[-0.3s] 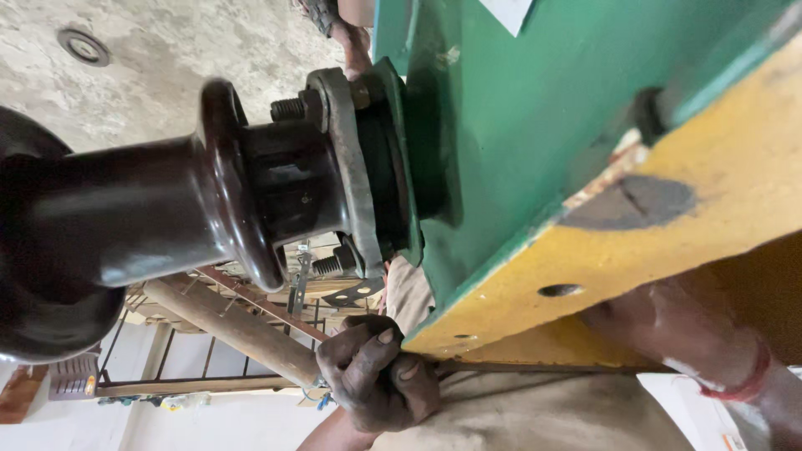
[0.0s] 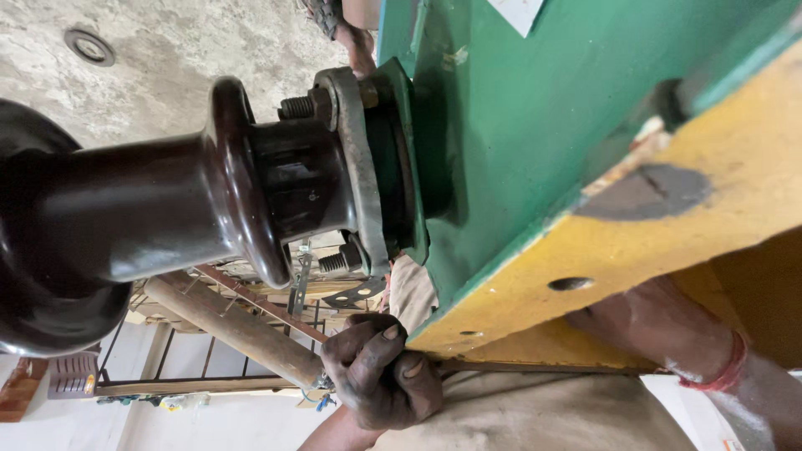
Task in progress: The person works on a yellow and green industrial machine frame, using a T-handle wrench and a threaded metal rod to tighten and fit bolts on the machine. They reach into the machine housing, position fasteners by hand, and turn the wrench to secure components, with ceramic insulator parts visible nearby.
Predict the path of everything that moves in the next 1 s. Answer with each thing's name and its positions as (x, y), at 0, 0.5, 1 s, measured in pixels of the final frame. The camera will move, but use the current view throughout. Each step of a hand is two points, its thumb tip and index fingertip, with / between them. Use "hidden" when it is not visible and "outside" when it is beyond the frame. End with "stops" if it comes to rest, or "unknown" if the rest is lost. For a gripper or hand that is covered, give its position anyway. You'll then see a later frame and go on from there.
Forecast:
right hand: (565, 304)/(554, 271) (534, 294)/(520, 255) (520, 284)/(505, 241)

